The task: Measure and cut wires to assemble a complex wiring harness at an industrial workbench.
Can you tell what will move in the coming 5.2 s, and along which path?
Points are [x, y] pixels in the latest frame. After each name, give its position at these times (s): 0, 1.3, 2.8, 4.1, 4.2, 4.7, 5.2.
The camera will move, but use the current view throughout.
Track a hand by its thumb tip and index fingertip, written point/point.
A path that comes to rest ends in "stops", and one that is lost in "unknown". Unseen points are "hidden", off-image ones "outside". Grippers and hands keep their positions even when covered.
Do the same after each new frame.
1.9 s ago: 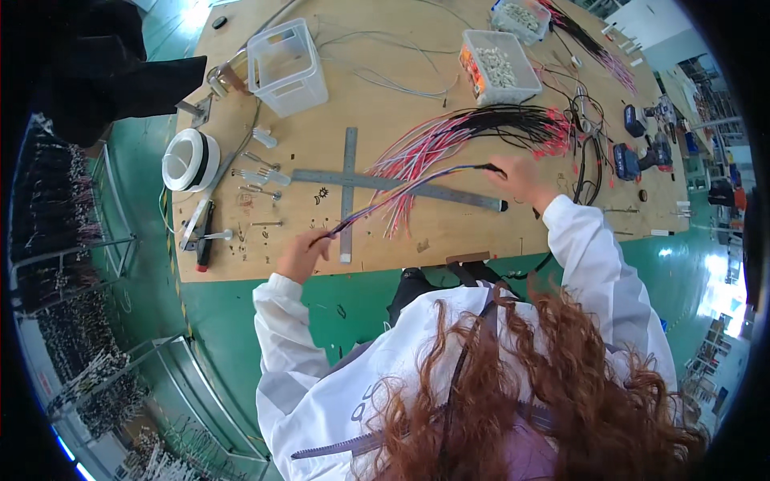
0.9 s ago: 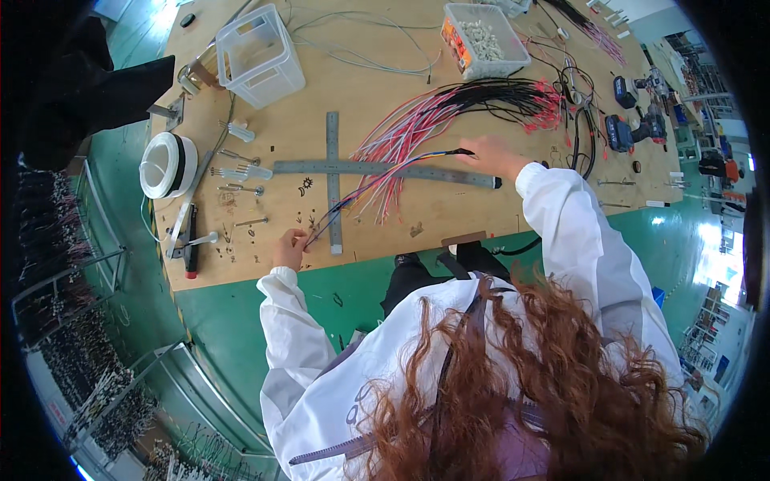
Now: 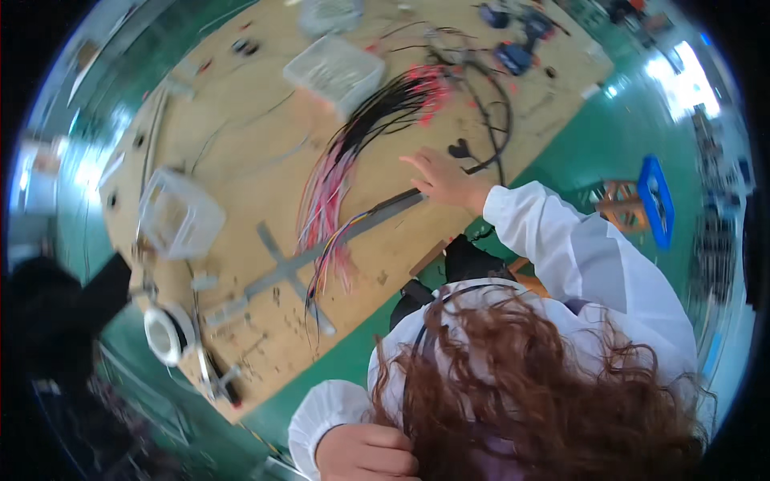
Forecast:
black-sleeved multicolor wire harness: [479, 167] [441, 108] [467, 160] [521, 166] [522, 167] [526, 171] [527, 174]
red-handled scissors: hidden [538, 47] [566, 153] [444, 290] [447, 289] [451, 290] [454, 290]
left hand: outside [370, 184]/[365, 177] [366, 216]/[360, 210] [465, 222]/[474, 215] [466, 222]/[475, 214] [473, 226]/[481, 217] [476, 231]/[482, 226]
right hand: [415, 186]/[404, 163] [463, 52]/[465, 60] [563, 136]/[560, 137] [469, 266]/[442, 283] [472, 265]/[445, 283] [477, 267]/[453, 288] [483, 267]/[460, 281]

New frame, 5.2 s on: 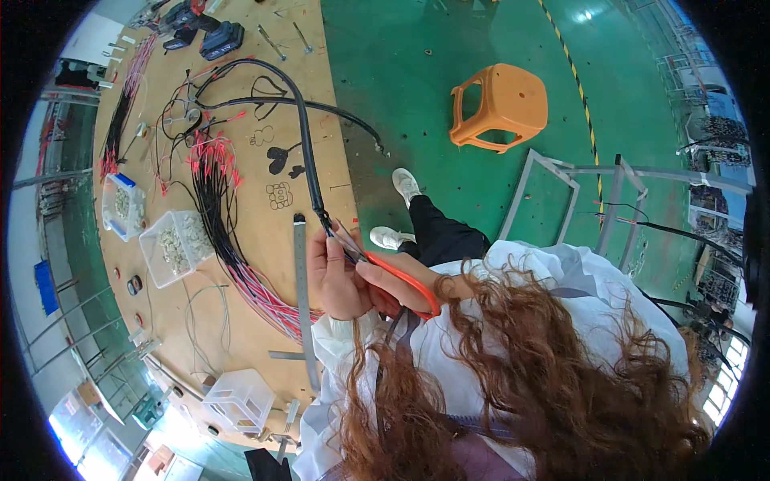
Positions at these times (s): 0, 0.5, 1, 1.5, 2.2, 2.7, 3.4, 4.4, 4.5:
red-handled scissors: [385, 274] [383, 272] [386, 276] [385, 273] [388, 265] [391, 268] [404, 244] [399, 279] [399, 279]
left hand: [329, 241]/[331, 225] [323, 245]/[333, 236] [305, 240]/[337, 251] [298, 229]/[332, 238] [300, 204]/[331, 223] [305, 209]/[336, 228] [336, 230]/[361, 241] [300, 224]/[330, 246] [301, 224]/[330, 246]
right hand: [362, 265]/[365, 287] [361, 275]/[371, 281] [366, 280]/[374, 282] [365, 285]/[374, 282] [369, 269]/[380, 287] [372, 275]/[381, 290] [383, 244]/[383, 252] [377, 286]/[390, 303] [377, 286]/[390, 303]

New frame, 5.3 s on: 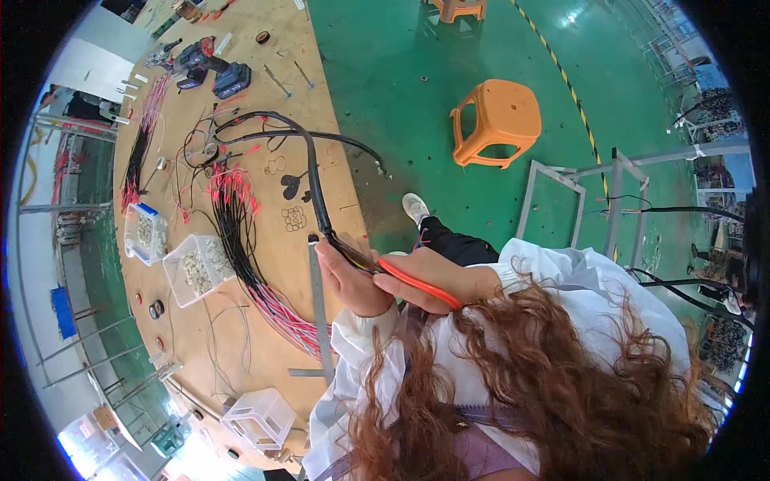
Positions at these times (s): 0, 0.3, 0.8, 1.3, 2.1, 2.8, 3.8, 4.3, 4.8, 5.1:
black-sleeved multicolor wire harness: [313, 164] [307, 163] [343, 168] [306, 186] [275, 175] [262, 172] [251, 196] [263, 193] [324, 203] [325, 215]
red-handled scissors: [397, 274] [395, 275] [402, 176] [323, 152] [258, 181] [258, 181] [258, 181] [258, 181] [278, 180] [283, 181]
left hand: [317, 244]/[345, 254] [316, 249]/[342, 257] [374, 262]/[373, 250] [297, 287]/[305, 266] [279, 294]/[284, 285] [262, 297]/[273, 296] [246, 332]/[278, 344] [268, 302]/[292, 312] [318, 285]/[320, 287] [313, 277]/[321, 277]
right hand: [379, 283]/[386, 282] [377, 288]/[382, 280] [377, 185]/[375, 197] [299, 138]/[303, 154] [278, 289]/[267, 286] [278, 268]/[261, 267] [266, 303]/[252, 304] [236, 288]/[248, 292] [280, 179]/[285, 177] [289, 184]/[287, 172]

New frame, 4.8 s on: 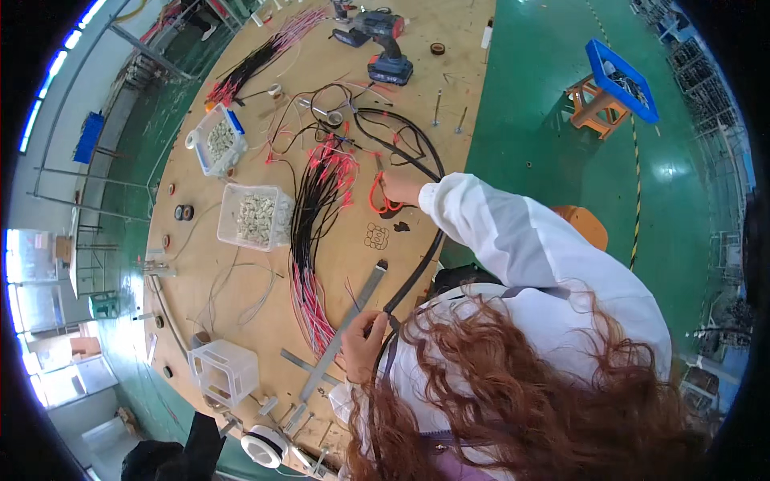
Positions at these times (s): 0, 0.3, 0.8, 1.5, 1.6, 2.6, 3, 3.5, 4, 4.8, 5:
black-sleeved multicolor wire harness: [428, 255] [423, 265] [442, 189] [489, 202] [489, 215] [435, 235] [456, 246] [474, 260] [464, 249] [464, 251] [467, 255]
red-handled scissors: [383, 188] [384, 189] [467, 241] [522, 269] [524, 270] [470, 399] [479, 400] [477, 395] [482, 406] [477, 404] [476, 401]
left hand: [382, 317]/[380, 317] [383, 308]/[386, 311] [385, 256]/[407, 252] [471, 275]/[472, 271] [471, 275]/[470, 275] [383, 313]/[397, 284] [396, 316]/[399, 308] [422, 309]/[444, 287] [417, 308]/[441, 279] [416, 320]/[429, 292] [420, 324]/[437, 300]
right hand: [384, 186]/[388, 187] [386, 194]/[390, 182] [458, 239]/[443, 213] [503, 260]/[526, 245] [508, 258]/[536, 248] [437, 373]/[436, 388] [443, 374]/[436, 388] [445, 367]/[435, 388] [451, 376]/[438, 396] [449, 375]/[432, 390] [451, 370]/[434, 385]

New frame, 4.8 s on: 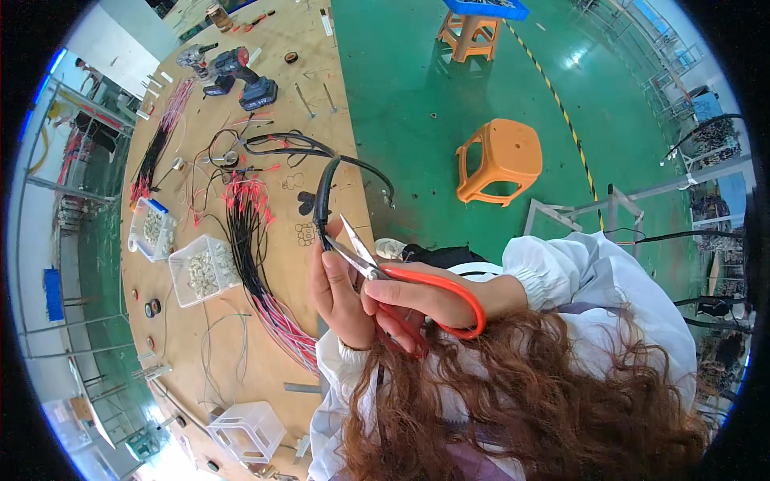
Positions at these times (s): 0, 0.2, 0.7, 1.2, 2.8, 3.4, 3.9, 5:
black-sleeved multicolor wire harness: [330, 172] [333, 173] [322, 212] [304, 217] [262, 161] [264, 164] [278, 180] [283, 181]
red-handled scissors: [393, 284] [394, 284] [304, 185] [276, 210] stops
left hand: [322, 256]/[327, 228] [326, 256]/[338, 231] [298, 312]/[307, 292] [294, 322]/[301, 314] [253, 330]/[234, 331] [239, 330]/[233, 317] [275, 315]/[275, 312] [284, 332]/[281, 324]
right hand: [372, 285]/[377, 317] [375, 280]/[379, 312] [287, 197]/[299, 180] [288, 252]/[285, 256] [213, 285]/[221, 279] [257, 300]/[257, 288] [291, 309]/[291, 298] [303, 311]/[301, 299]

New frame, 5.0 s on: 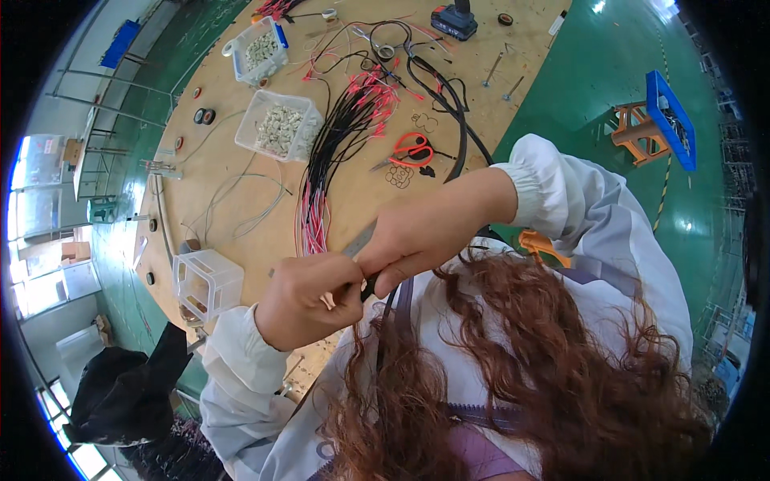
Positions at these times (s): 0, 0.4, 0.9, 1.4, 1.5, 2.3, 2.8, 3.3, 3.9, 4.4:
black-sleeved multicolor wire harness: [460, 166] [464, 156] [461, 165] [481, 143] [484, 143] [478, 156] [474, 168] [466, 177] stops
small piece of black tape: [368, 286] [365, 280] [376, 282] [367, 223] [372, 228] [398, 263] [372, 233] [358, 215] [365, 208] [379, 204]
left hand: [346, 287]/[351, 280] [345, 293]/[355, 281] [358, 297]/[355, 297] [352, 233]/[363, 232] [361, 235]/[368, 230] [385, 285]/[389, 272] [364, 235]/[379, 237] [351, 223]/[356, 213] [359, 230]/[369, 208] [364, 244]/[381, 239]
right hand: [388, 297]/[387, 276] [385, 290]/[384, 269] [398, 297]/[395, 282] [383, 235]/[378, 219] [388, 235]/[382, 221] [413, 272]/[416, 259] [404, 236]/[403, 224] [388, 220]/[382, 210] [378, 210]/[377, 201] [390, 209]/[390, 203]

